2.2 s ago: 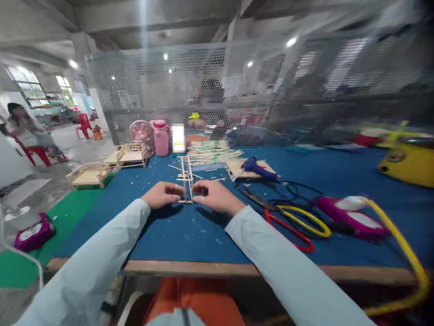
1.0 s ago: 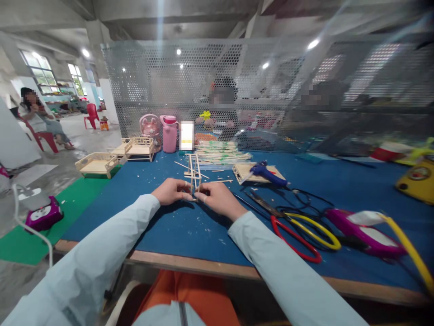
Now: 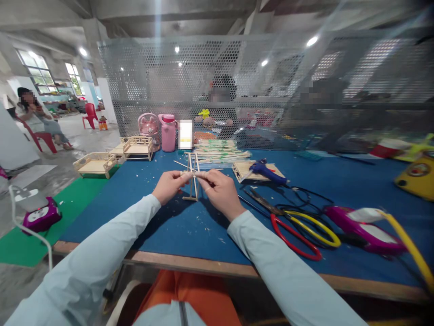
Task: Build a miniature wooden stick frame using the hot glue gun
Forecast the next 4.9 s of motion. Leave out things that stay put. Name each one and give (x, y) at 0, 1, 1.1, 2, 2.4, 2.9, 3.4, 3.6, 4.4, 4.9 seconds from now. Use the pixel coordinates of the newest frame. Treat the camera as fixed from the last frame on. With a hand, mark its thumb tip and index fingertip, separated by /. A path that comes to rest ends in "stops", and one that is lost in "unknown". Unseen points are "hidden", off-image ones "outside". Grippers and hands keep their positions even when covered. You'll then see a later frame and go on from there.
left hand: (196, 173)/(190, 184) (186, 165)/(191, 180) (186, 165)/(190, 179) (194, 191)/(193, 176) (169, 163)/(171, 162) (191, 167)/(191, 171) (194, 169)/(191, 170) (193, 168)/(191, 172) (183, 164)/(182, 172) (185, 171)/(184, 160)
right hand: (199, 178)/(192, 176) (195, 179)/(193, 176) (194, 179)/(193, 177) (198, 180)/(191, 175) (200, 180)/(192, 176) (200, 179)/(192, 176) (201, 180)/(192, 177) (201, 179)/(191, 176) (195, 165)/(185, 162) (203, 179)/(194, 172)

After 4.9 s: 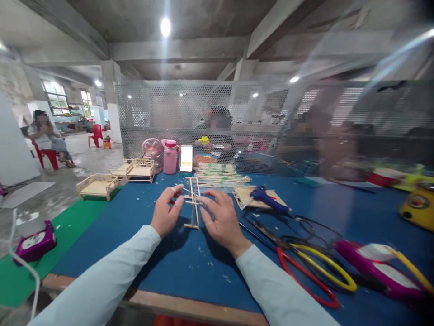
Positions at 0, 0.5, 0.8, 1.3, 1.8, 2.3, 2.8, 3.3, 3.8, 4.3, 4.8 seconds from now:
miniature wooden stick frame: (194, 203) (193, 203) (194, 202) (194, 204) (193, 203) (194, 203) (194, 204) (192, 219) (193, 203) stops
left hand: (185, 198)/(185, 186) (178, 188)/(173, 200) (167, 186)/(167, 180) (176, 204)/(181, 187) (180, 209)/(188, 192) (180, 211)/(190, 194) (180, 211)/(190, 195) (183, 209)/(189, 200) (182, 210)/(191, 199) stops
right hand: (203, 206)/(194, 199) (203, 207)/(193, 200) (200, 208)/(191, 202) (200, 206)/(192, 202) (199, 207)/(191, 201) (198, 206)/(191, 201) (208, 205)/(195, 195) (181, 189)/(171, 164) (199, 206)/(193, 202) (198, 206)/(191, 202) (205, 205)/(199, 195)

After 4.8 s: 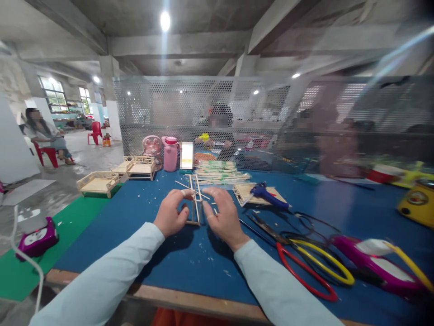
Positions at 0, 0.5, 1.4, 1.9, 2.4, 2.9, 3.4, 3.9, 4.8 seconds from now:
left hand: (183, 207)/(194, 195) (183, 206)/(193, 196) (183, 206)/(193, 197) (183, 206)/(193, 199) (185, 205)/(193, 199) (191, 203)/(194, 196) (185, 206)/(195, 196) stops
right hand: (206, 202)/(200, 192) (206, 203)/(198, 197) (204, 205)/(192, 198) (159, 241)/(136, 222) (198, 194)/(186, 195) (159, 178)/(138, 160) (214, 197)/(204, 190) (207, 205)/(196, 198) (207, 209)/(194, 199)

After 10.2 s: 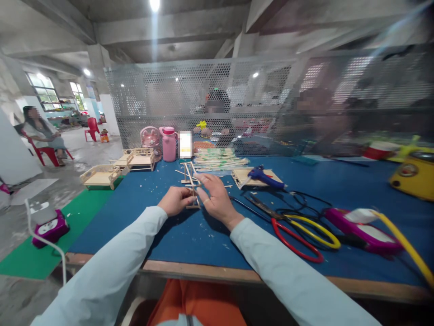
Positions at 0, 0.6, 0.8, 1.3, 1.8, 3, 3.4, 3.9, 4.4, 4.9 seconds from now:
miniature wooden stick frame: (191, 185) (192, 185) (192, 184) (192, 184) (193, 184) (192, 184) (192, 184) (193, 185) (175, 186) (168, 189)
left hand: (195, 198)/(196, 202) (191, 179)/(193, 189) (193, 179)/(195, 190) (184, 176)/(185, 186) (193, 187)/(181, 163) (194, 188)/(193, 171) (177, 179)/(171, 160) (203, 193)/(207, 185) (164, 189)/(166, 185) (154, 171)/(152, 176)
right hand: (200, 188)/(192, 175) (199, 185)/(195, 184) (199, 185)/(195, 184) (199, 185)/(194, 183) (200, 185)/(195, 183) (200, 185)/(195, 183) (200, 185)/(194, 183) (217, 174)/(216, 163) (219, 171)/(214, 169) (188, 203)/(192, 203)

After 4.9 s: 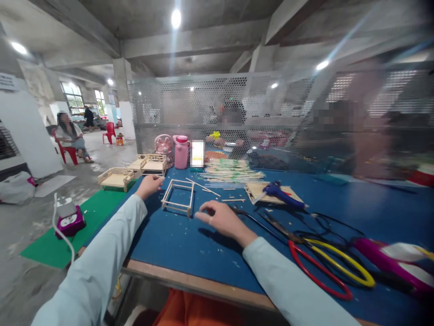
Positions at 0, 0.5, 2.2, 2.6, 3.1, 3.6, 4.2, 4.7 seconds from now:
miniature wooden stick frame: (178, 197) (179, 197) (192, 205) (191, 206) (191, 203) (193, 197) (198, 196) (198, 200)
left hand: (166, 178)/(163, 182) (173, 190)/(172, 191) (185, 193)/(180, 193) (178, 187)/(175, 187) (184, 181)/(182, 179) (175, 177)/(176, 183) (176, 202)/(183, 193) (168, 185)/(163, 188)
right hand: (197, 214)/(201, 214) (232, 182)/(229, 192) unknown

